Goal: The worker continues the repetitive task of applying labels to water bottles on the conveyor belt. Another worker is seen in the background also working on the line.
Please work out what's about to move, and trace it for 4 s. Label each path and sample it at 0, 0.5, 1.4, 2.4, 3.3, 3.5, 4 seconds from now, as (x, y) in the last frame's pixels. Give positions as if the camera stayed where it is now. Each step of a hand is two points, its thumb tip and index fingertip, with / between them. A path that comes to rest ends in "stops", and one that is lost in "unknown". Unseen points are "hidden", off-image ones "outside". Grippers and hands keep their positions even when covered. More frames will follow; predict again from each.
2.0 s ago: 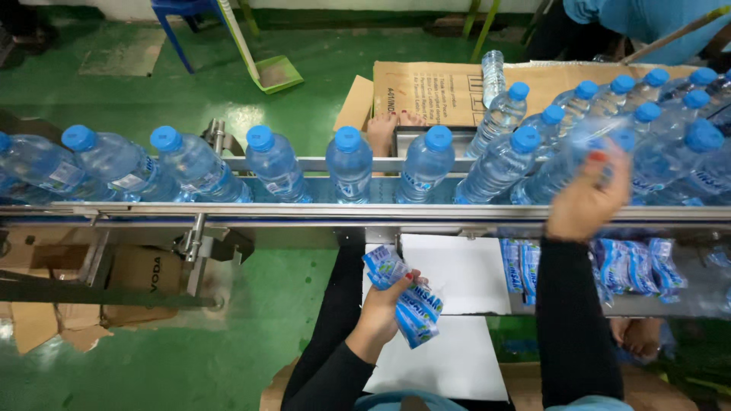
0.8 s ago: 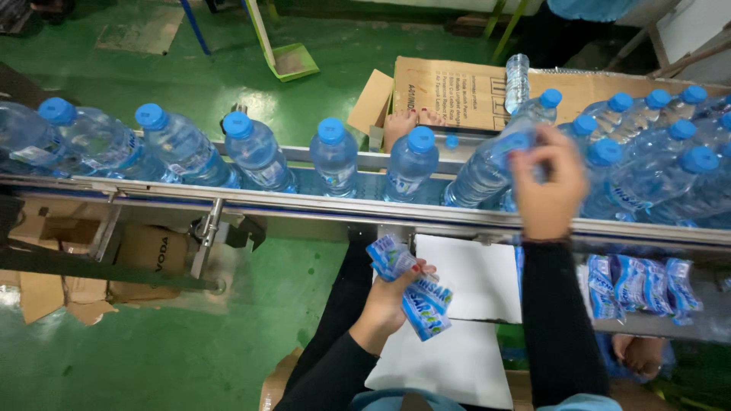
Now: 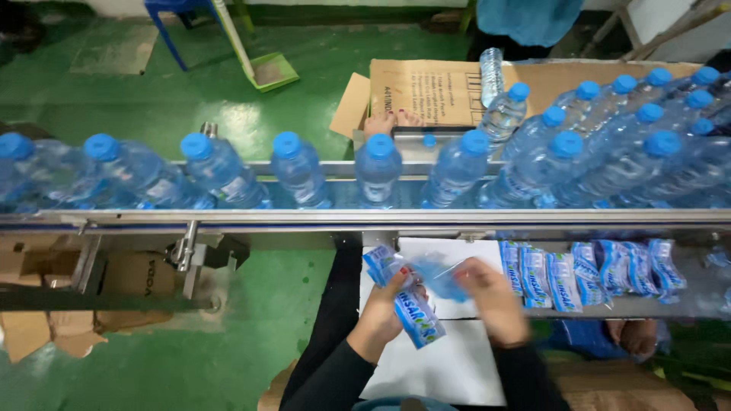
bunch of blue plastic sleeve labels: (404, 297) (402, 295) (398, 287) (399, 292) (421, 295) (418, 294) (423, 300)
blue sleeve label: (440, 277) (591, 157) (459, 188) hidden hidden hidden hidden
blue sleeve label: hidden hidden hidden hidden (616, 150) (577, 172) (503, 183)
left hand: (406, 280)/(409, 278) (410, 279)/(416, 272) (418, 279)/(413, 273) (411, 278)/(409, 276) (428, 283)/(433, 282) (428, 279)/(430, 280) (435, 284)/(429, 284)
right hand: (458, 280)/(453, 285) (568, 165)/(622, 154) (424, 293)/(425, 286) (471, 230)/(493, 208) (634, 151)/(636, 169) (550, 175)/(624, 151) (450, 301)/(450, 299)

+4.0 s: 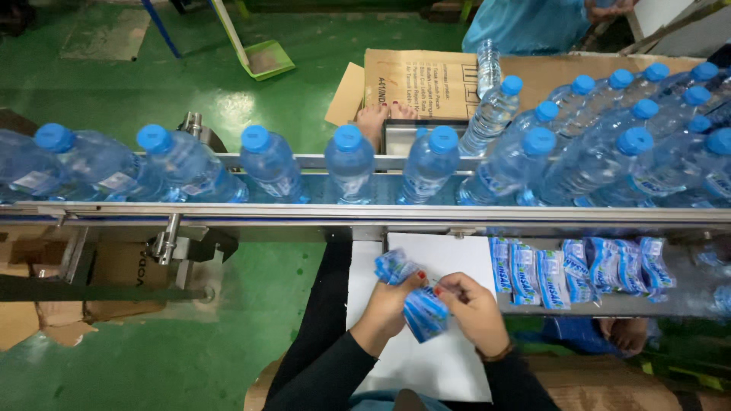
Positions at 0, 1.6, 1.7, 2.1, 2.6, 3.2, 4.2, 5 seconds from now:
bunch of blue plastic sleeve labels: (411, 297) (407, 292) (409, 292) (412, 296) (413, 296) (400, 298) (408, 295) (396, 298)
blue sleeve label: hidden hidden hidden hidden (518, 271) (590, 165) hidden hidden
blue sleeve label: hidden hidden hidden hidden hidden hidden (432, 299) (636, 166)
left hand: (424, 281)/(419, 281) (410, 279)/(416, 274) (414, 281)/(418, 277) (419, 280)/(419, 282) (424, 281)/(426, 276) (410, 287)/(416, 279) (420, 285)/(415, 279) (399, 287)/(407, 278)
right hand: (439, 299)/(438, 297) (677, 276)/(697, 265) (669, 205)/(689, 216) (585, 185)/(680, 187) (545, 274)/(538, 275) (576, 166)/(618, 150) (446, 301)/(446, 300) (601, 167)/(695, 157)

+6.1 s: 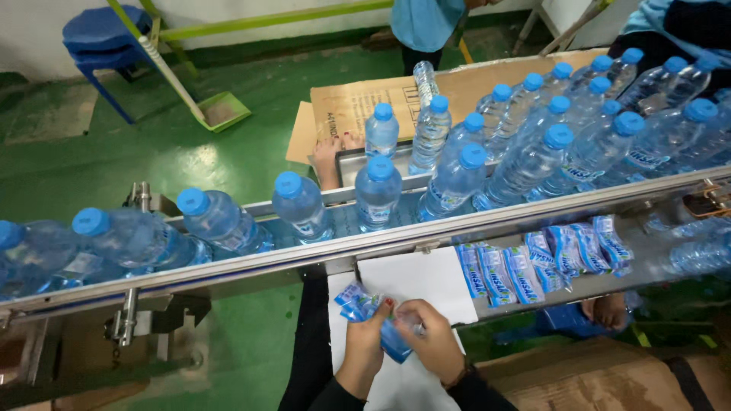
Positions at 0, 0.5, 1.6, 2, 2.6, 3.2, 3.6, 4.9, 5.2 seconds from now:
bunch of blue plastic sleeve labels: (375, 321) (386, 328) (385, 329) (384, 331) (374, 325) (388, 332) (388, 333) (400, 358) (386, 379)
blue sleeve label: (397, 323) (509, 134) hidden hidden hidden hidden hidden hidden hidden
blue sleeve label: hidden hidden (647, 146) (561, 158) (478, 184) hidden hidden hidden hidden
blue sleeve label: hidden hidden hidden hidden (398, 331) (487, 277) (645, 131) hidden hidden
blue sleeve label: hidden hidden hidden hidden hidden hidden hidden (415, 340) (413, 375)
left hand: (391, 308)/(387, 306) (392, 309)/(395, 308) (388, 312)/(396, 306) (388, 315)/(395, 308) (390, 313)/(384, 317) (394, 321)/(396, 309) (393, 318)/(397, 313) (401, 331)/(400, 337) (395, 362)/(396, 360)
right hand: (400, 331)/(402, 319) (523, 156)/(534, 161) (659, 151)/(647, 159) (534, 162)/(598, 141) (402, 335)/(404, 335) (514, 266)/(507, 269) (669, 120)/(671, 131) (427, 345)/(429, 347) (427, 378)/(426, 374)

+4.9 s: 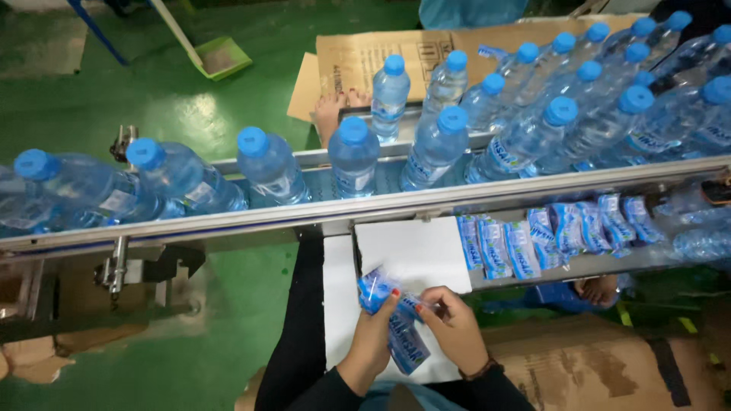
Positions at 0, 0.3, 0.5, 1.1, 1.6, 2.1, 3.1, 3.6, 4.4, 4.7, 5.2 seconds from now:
bunch of blue plastic sleeve labels: (393, 322) (377, 341) (371, 338) (365, 317) (366, 293) (387, 301) (373, 316) (365, 311) (365, 301) (360, 312) (347, 321)
blue sleeve label: (409, 306) (405, 338) (437, 304) (490, 144) (422, 168) hidden hidden hidden hidden hidden hidden
blue sleeve label: hidden hidden hidden hidden hidden (408, 297) (558, 106) (458, 161) hidden hidden hidden
blue sleeve label: hidden hidden hidden hidden hidden hidden hidden hidden (376, 279) (465, 170) (381, 168)
left hand: (397, 297)/(395, 302) (388, 325)/(389, 323) (374, 331)/(381, 317) (372, 300)/(375, 291) (386, 281)/(378, 280) (397, 285)/(396, 278) (378, 301)/(385, 304) (372, 294)/(375, 296) (371, 282)/(368, 269) (359, 292)/(364, 280) (348, 290)/(353, 294)
right hand: (421, 312)/(423, 313) (418, 342)/(417, 339) (460, 306)/(450, 309) (470, 156)/(528, 119) (407, 276)/(419, 250) (415, 292)/(412, 284) (553, 130)/(553, 125) (437, 177)/(518, 138) (391, 291)/(392, 291) (499, 183)/(486, 189) (372, 184)/(435, 137)

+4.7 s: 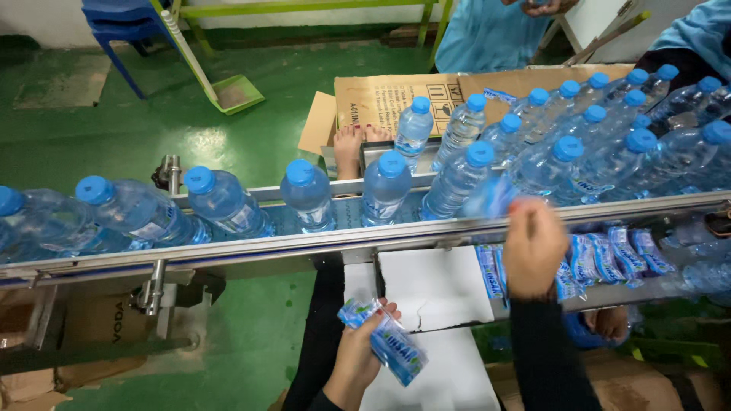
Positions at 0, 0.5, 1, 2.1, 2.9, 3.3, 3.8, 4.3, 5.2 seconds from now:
bunch of blue plastic sleeve labels: (383, 339) (371, 348) (397, 347) (392, 348) (381, 351) (354, 347) (347, 354) (393, 350) (397, 384)
blue sleeve label: (491, 200) (411, 197) hidden hidden hidden hidden hidden hidden hidden
blue sleeve label: hidden hidden (417, 329) (478, 193) (478, 193) hidden hidden hidden hidden
blue sleeve label: hidden hidden hidden hidden (397, 352) (505, 190) (393, 197) hidden hidden
blue sleeve label: hidden hidden hidden hidden hidden hidden hidden (413, 326) (480, 182)
left hand: (382, 319)/(385, 307) (372, 316)/(377, 321) (400, 319)/(400, 320) (401, 325)/(401, 326) (391, 331)/(390, 325) (353, 330)/(359, 315) (346, 330)/(352, 323) (398, 328)/(397, 326) (408, 384)/(414, 376)
right hand: (524, 212)/(511, 218) (402, 212)/(463, 170) (424, 334)/(425, 334) (460, 207)/(530, 165) (404, 350)/(405, 351) (522, 200)/(521, 212) (389, 225)/(448, 183) (431, 335)/(428, 336) (464, 189)/(506, 167)

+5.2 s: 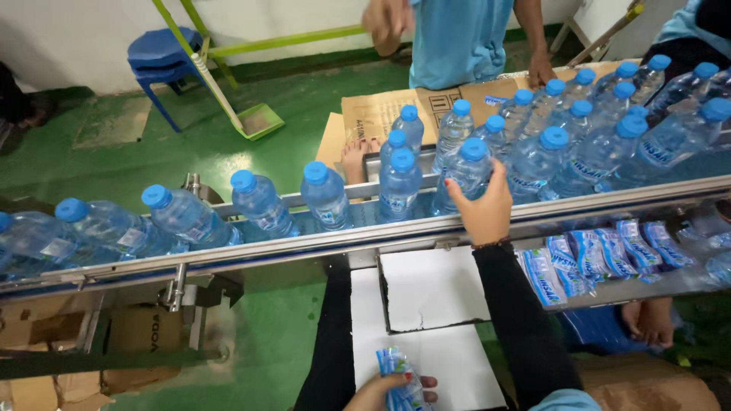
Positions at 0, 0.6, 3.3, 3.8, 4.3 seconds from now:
bunch of blue plastic sleeve labels: (402, 381) (410, 404) hidden hidden (392, 324)
blue sleeve label: (466, 180) (407, 200) hidden hidden hidden
left hand: (412, 380)/(419, 374) outside/(442, 399) unknown
right hand: (452, 188)/(492, 165) (406, 229)/(454, 186) unknown

